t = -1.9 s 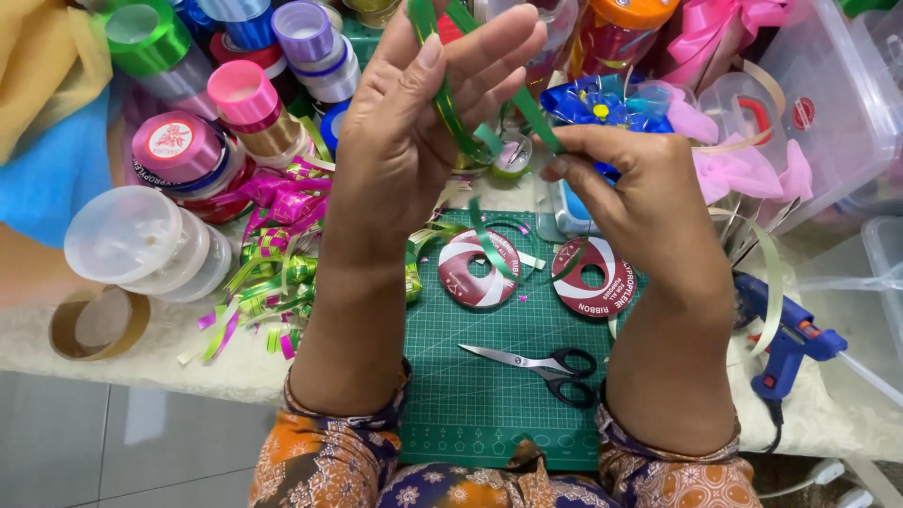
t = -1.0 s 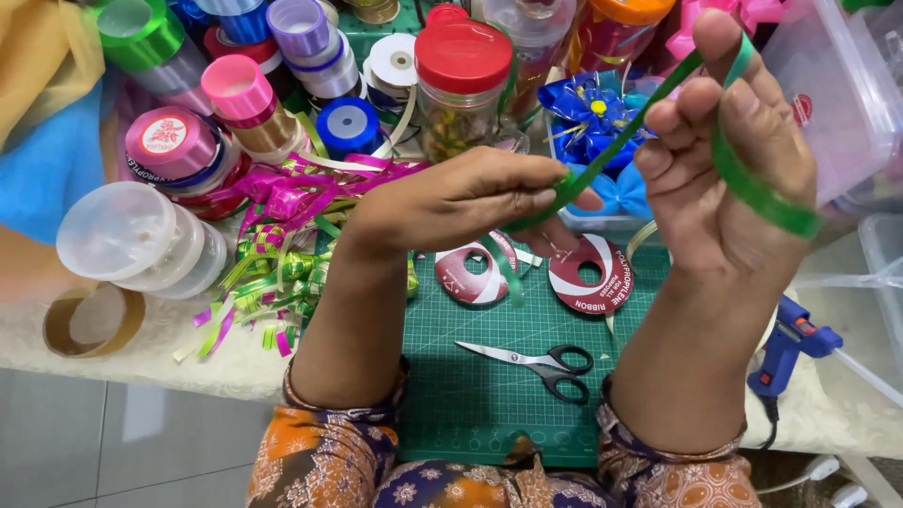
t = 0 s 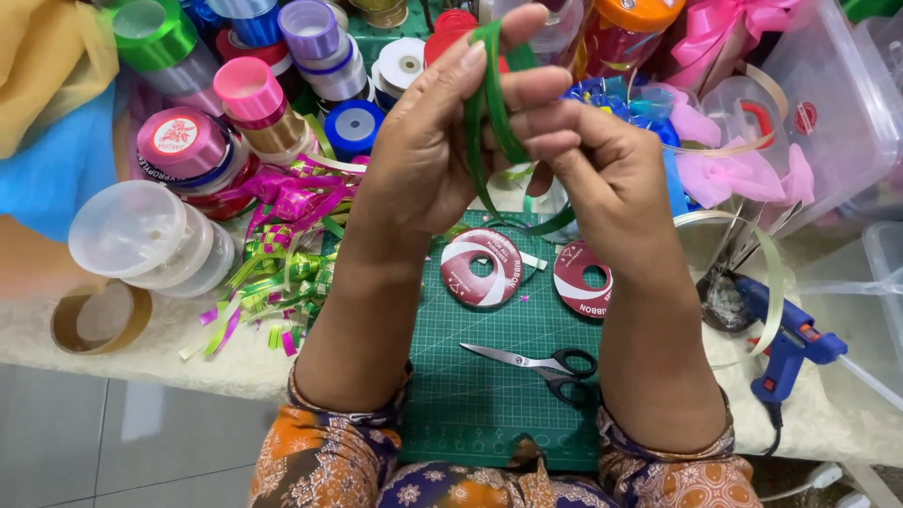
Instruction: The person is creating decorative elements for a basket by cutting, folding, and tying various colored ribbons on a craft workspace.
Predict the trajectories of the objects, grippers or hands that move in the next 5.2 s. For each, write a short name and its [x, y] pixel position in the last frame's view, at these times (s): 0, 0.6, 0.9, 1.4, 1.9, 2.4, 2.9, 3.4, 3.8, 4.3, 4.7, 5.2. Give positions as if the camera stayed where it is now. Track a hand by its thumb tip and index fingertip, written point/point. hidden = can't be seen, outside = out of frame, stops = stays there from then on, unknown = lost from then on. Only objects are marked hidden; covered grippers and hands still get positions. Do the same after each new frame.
green ribbon with gold stripes: [494, 106] [565, 142] [567, 144] [440, 82] [562, 147] [594, 124] [638, 88] [540, 101] [490, 99] [484, 106] [455, 110] [459, 118]
left hand: [474, 53]/[529, 22] [546, 156]/[581, 155] [548, 143]/[576, 149] [408, 31]/[461, 13] [550, 148]/[599, 166] [582, 137]/[574, 170] [519, 74]/[560, 63] [539, 80]/[599, 76] [480, 64]/[538, 69] [468, 60]/[551, 60] [425, 58]/[513, 77] [434, 59]/[513, 73]
right hand: [541, 137]/[524, 142] [649, 135]/[612, 119] [676, 117]/[641, 102] [640, 129]/[653, 76] [619, 110]/[596, 91] [611, 94]/[584, 94] [609, 116]/[582, 118] [528, 155]/[503, 166] [515, 169]/[498, 173] [518, 154]/[499, 170] [524, 170]/[524, 158] [518, 191]/[524, 194]

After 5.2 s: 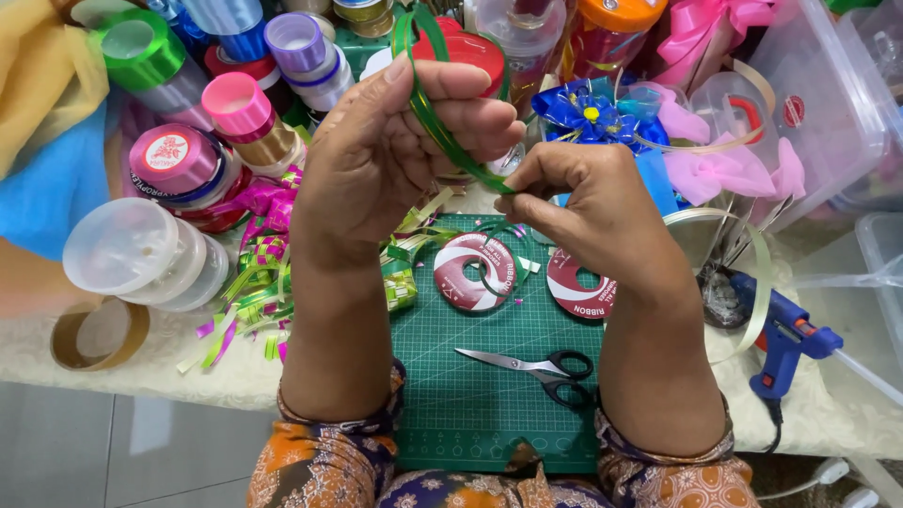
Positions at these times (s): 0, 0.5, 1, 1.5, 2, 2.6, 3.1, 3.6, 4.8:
green ribbon with gold stripes: [437, 130] [511, 143] [499, 98] [471, 102] [461, 87] [542, 182] [537, 141] [445, 68] [474, 118]
left hand: [406, 75]/[486, 85] [519, 164]/[550, 188] [494, 88]/[526, 94] [446, 59]/[508, 39] [442, 55]/[501, 42] [508, 235]/[560, 269] [449, 113]/[521, 122] [313, 46]/[381, 1] [435, 58]/[499, 41]
right hand: [502, 199]/[508, 201] [571, 137]/[546, 120] [513, 131]/[518, 128] [500, 161]/[517, 175] [502, 152]/[496, 152] [697, 68]/[666, 74] [691, 59]/[671, 59] [666, 68]/[651, 79] [515, 170]/[511, 180]

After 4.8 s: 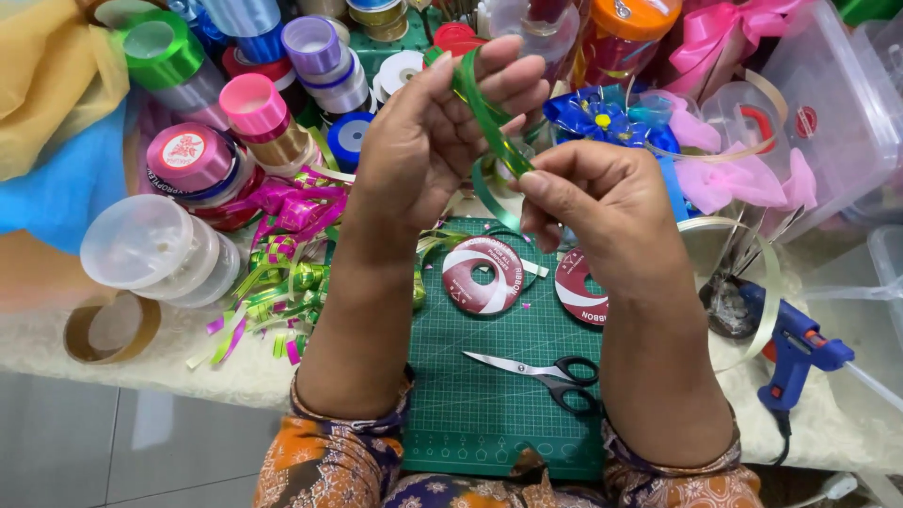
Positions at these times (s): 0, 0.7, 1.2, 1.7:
green ribbon with gold stripes: [487, 120] [530, 176] [504, 103] [487, 91]
left hand: [450, 60]/[513, 44] [532, 156]/[572, 179] [492, 69]/[549, 60] [484, 69]/[526, 57]
right hand: [527, 172]/[523, 182] [597, 104]/[582, 109] [514, 142]/[502, 159] [541, 179]/[555, 152]

